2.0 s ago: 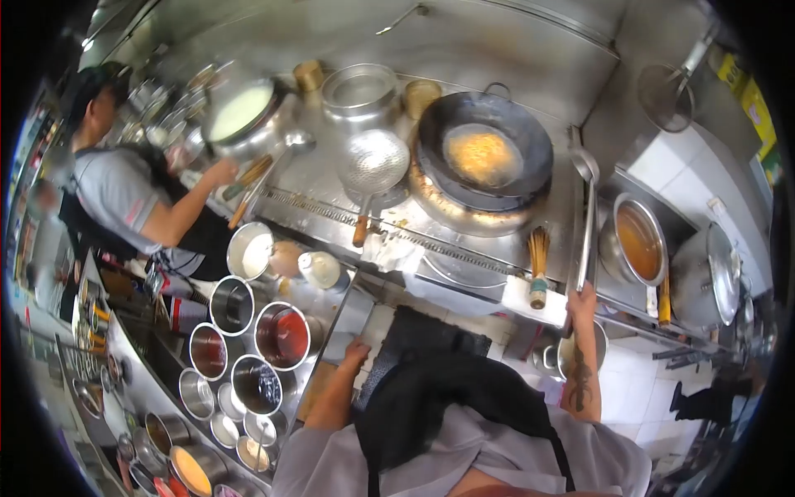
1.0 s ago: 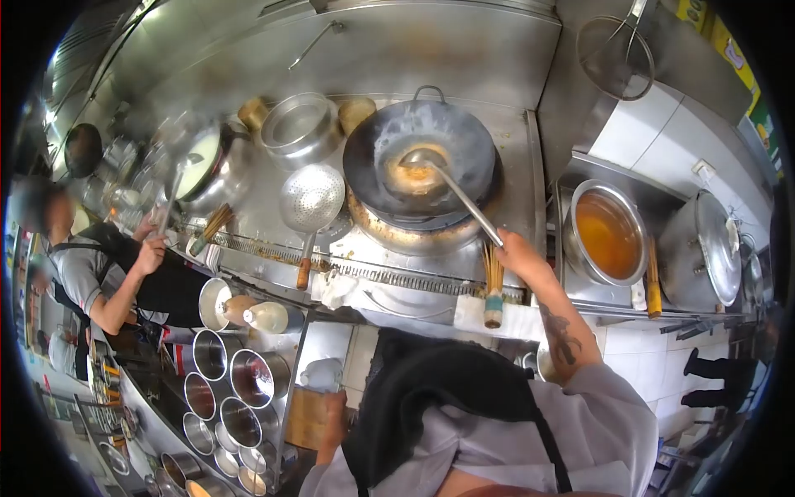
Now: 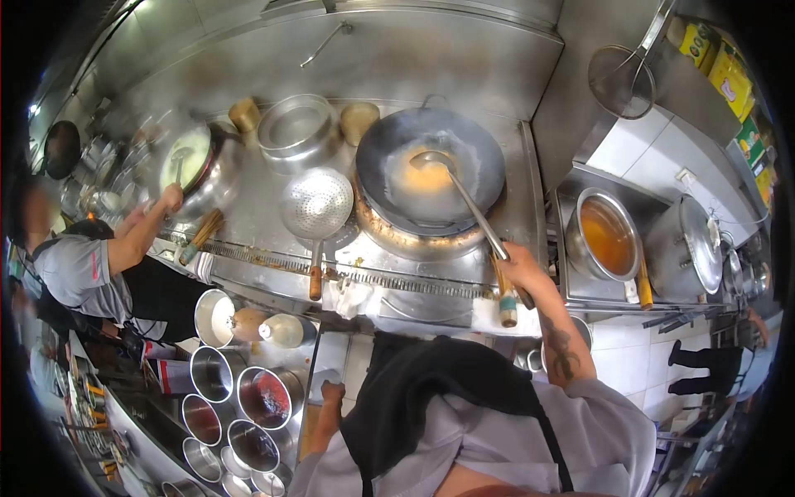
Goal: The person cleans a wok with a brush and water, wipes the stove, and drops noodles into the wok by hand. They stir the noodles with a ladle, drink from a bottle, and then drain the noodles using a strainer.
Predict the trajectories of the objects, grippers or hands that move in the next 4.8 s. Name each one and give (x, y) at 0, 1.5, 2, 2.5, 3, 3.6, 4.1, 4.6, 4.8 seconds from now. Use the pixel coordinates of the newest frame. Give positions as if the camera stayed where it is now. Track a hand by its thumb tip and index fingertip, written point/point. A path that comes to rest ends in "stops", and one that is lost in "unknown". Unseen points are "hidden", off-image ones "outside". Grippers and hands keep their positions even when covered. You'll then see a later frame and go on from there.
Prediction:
yellow noodles: (425, 175) (421, 175) (425, 187) (427, 179) (422, 179) (427, 176) (430, 177) (441, 169) (423, 178)
left hand: (341, 384)/(332, 384) (345, 395)/(340, 388) (347, 411)/(342, 405) (346, 392)/(343, 386) (348, 393)/(348, 389) (347, 392)/(344, 387) (345, 393)/(341, 389) (345, 392)/(343, 387) (343, 384)/(343, 384)
right hand: (500, 261)/(501, 255) (482, 241)/(484, 240) (499, 261)/(497, 257) (485, 250)/(486, 250) (481, 255)/(483, 257) (493, 254)/(493, 246) (486, 247)/(487, 244) (486, 259)/(486, 247) (504, 263)/(500, 259)

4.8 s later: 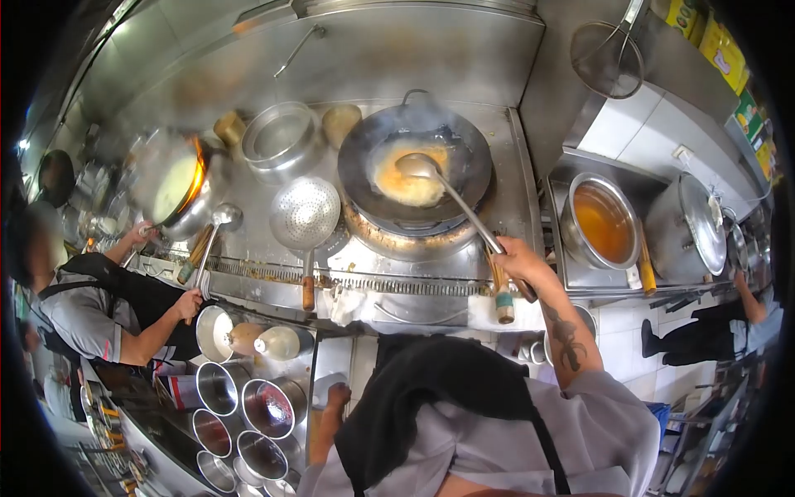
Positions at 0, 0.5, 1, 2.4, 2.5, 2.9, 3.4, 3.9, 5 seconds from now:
long steel ladle: (466, 209) (461, 197) (463, 200) (493, 293) (493, 293) hidden hidden hidden hidden
large white towel: hidden hidden hidden (416, 357) (412, 356) (423, 333) (418, 335) (403, 353) (390, 460)
left hand: (347, 389)/(346, 388) (352, 395)/(350, 395) (350, 381)/(348, 380) (409, 340)/(418, 341) (409, 354)/(416, 358) (390, 444)/(395, 438) outside outside outside
right hand: (493, 263)/(489, 258) (485, 248)/(488, 235) (487, 252)/(490, 242) (418, 339)/(411, 347) (415, 352)/(412, 355) (424, 346)/(420, 340) (428, 364)/(423, 356) (416, 384)/(404, 376) outside/(345, 491)

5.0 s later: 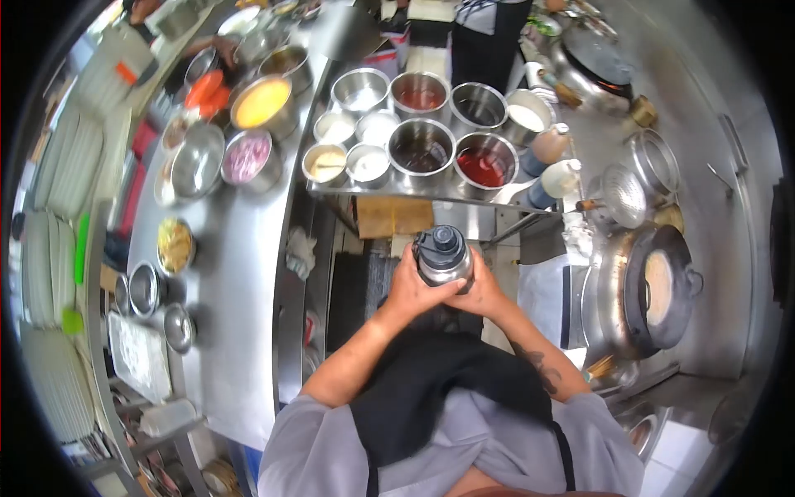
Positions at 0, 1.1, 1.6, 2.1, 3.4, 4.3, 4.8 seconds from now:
steel water bottle with black cap: (442, 257) (723, 375) hidden hidden hidden hidden hidden
right hand: (444, 297)/(462, 242) (665, 336)/(749, 301) unknown

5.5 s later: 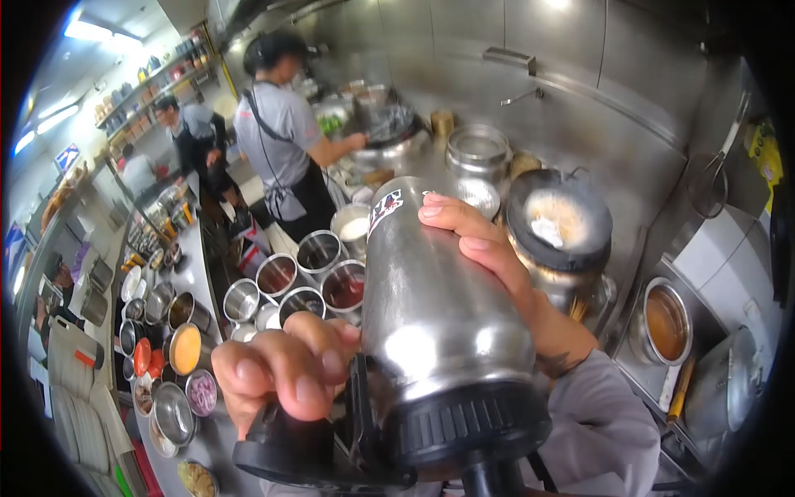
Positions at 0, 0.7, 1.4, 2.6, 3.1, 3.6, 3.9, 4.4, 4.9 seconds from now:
long steel ladle: hidden hidden hidden (563, 340) (594, 324) (624, 270) (582, 232) (569, 219) (567, 217)
steel water bottle with black cap: (447, 329) (389, 289) (341, 435) hidden hidden hidden hidden hidden hidden
left hand: (304, 426)/(235, 366) (397, 311)/(365, 254) (340, 423)/(326, 434) (350, 455)/(348, 461) (408, 365)/(396, 354) (475, 275)/(471, 253) (466, 274)/(469, 246) (471, 262)/(472, 254) (475, 244)/(476, 247)
right hand: (430, 323)/(455, 246) (398, 337)/(402, 279) (381, 377)/(364, 342) (548, 340)/(556, 317) (568, 362)/(582, 355) (605, 325)/(607, 322) (573, 253)/(573, 252) (560, 254)/(560, 253) (562, 253)/(561, 254)

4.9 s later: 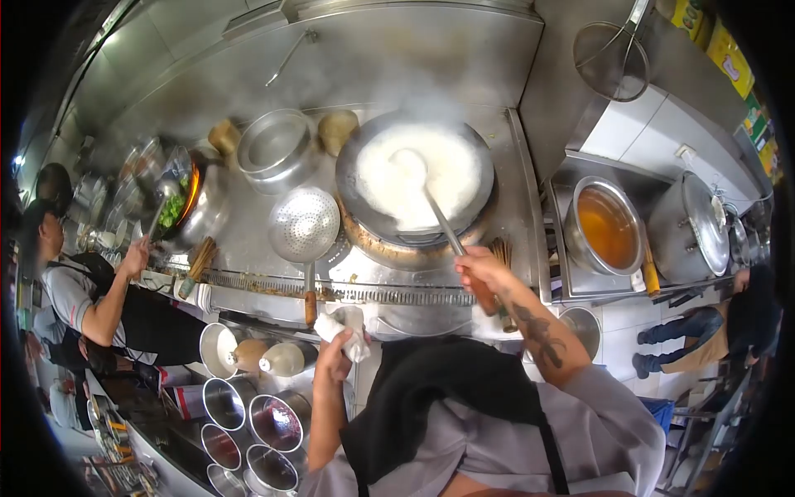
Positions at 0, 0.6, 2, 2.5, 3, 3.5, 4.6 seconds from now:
long steel ladle: (439, 214) (445, 220) (461, 251) (432, 216) (422, 220) (430, 219) (436, 213)
small crumpled white cloth: (344, 332) (347, 333) (350, 328) (358, 331) (359, 329) (397, 281) (410, 237)
left hand: (349, 332)/(351, 321) (351, 335)/(356, 320) (332, 317)/(359, 315) (326, 315)/(364, 315) (329, 315)/(363, 312) (367, 260)/(400, 264) (416, 226)/(417, 227)
right hand: (457, 261)/(455, 260) (482, 258)/(481, 260) (529, 322)/(524, 290) (449, 262)/(447, 257) (452, 256)/(450, 256) (456, 256)/(458, 255) (458, 257)/(457, 258)

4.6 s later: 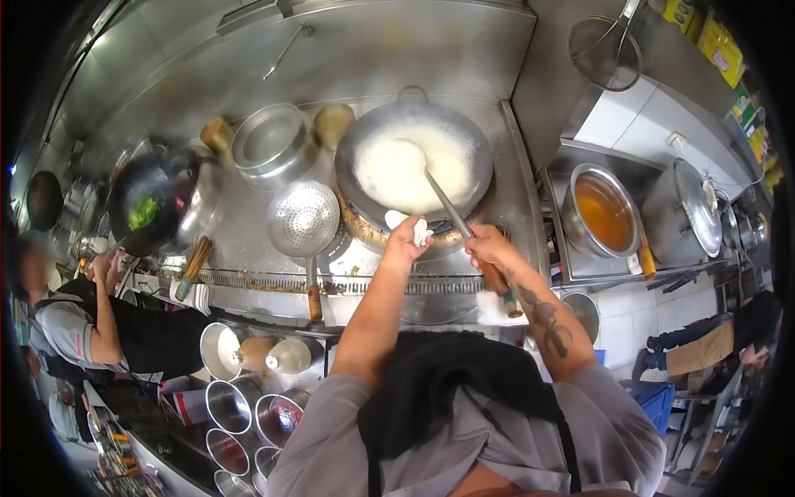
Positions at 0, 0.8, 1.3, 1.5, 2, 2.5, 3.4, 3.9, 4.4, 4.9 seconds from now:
long steel ladle: (442, 199) (491, 178) (430, 168) (411, 157) (363, 142) (296, 115) (356, 196) (329, 214) (428, 171) (463, 147)
black wok: (414, 165) (394, 180) (348, 201) (341, 196) (329, 191) (311, 173) (354, 166) (351, 169) (374, 184) (401, 164)
yellow noodles: hidden hidden hidden hidden (329, 209) (300, 228) stops
small crumpled white cloth: (411, 227) (390, 256) (362, 270) (359, 270) (354, 267) (350, 258) (379, 252) (374, 255) (400, 244) (411, 229)
left hand: (420, 214)/(420, 216) (392, 246)/(399, 247) (365, 259)/(374, 261) (361, 258)/(370, 259) (353, 252)/(362, 256) (350, 245)/(361, 243) (381, 238)/(389, 240) (374, 242)/(386, 246) (406, 235)/(409, 233) (417, 219)/(419, 221)
right hand: (465, 242)/(464, 243) (513, 247)/(520, 224) (481, 230)/(480, 201) (473, 205)/(455, 171) (452, 155)/(414, 138) (377, 83)/(328, 89) (386, 245)/(389, 218) (360, 256)/(363, 234) (456, 245)/(462, 217) (484, 204)/(486, 195)

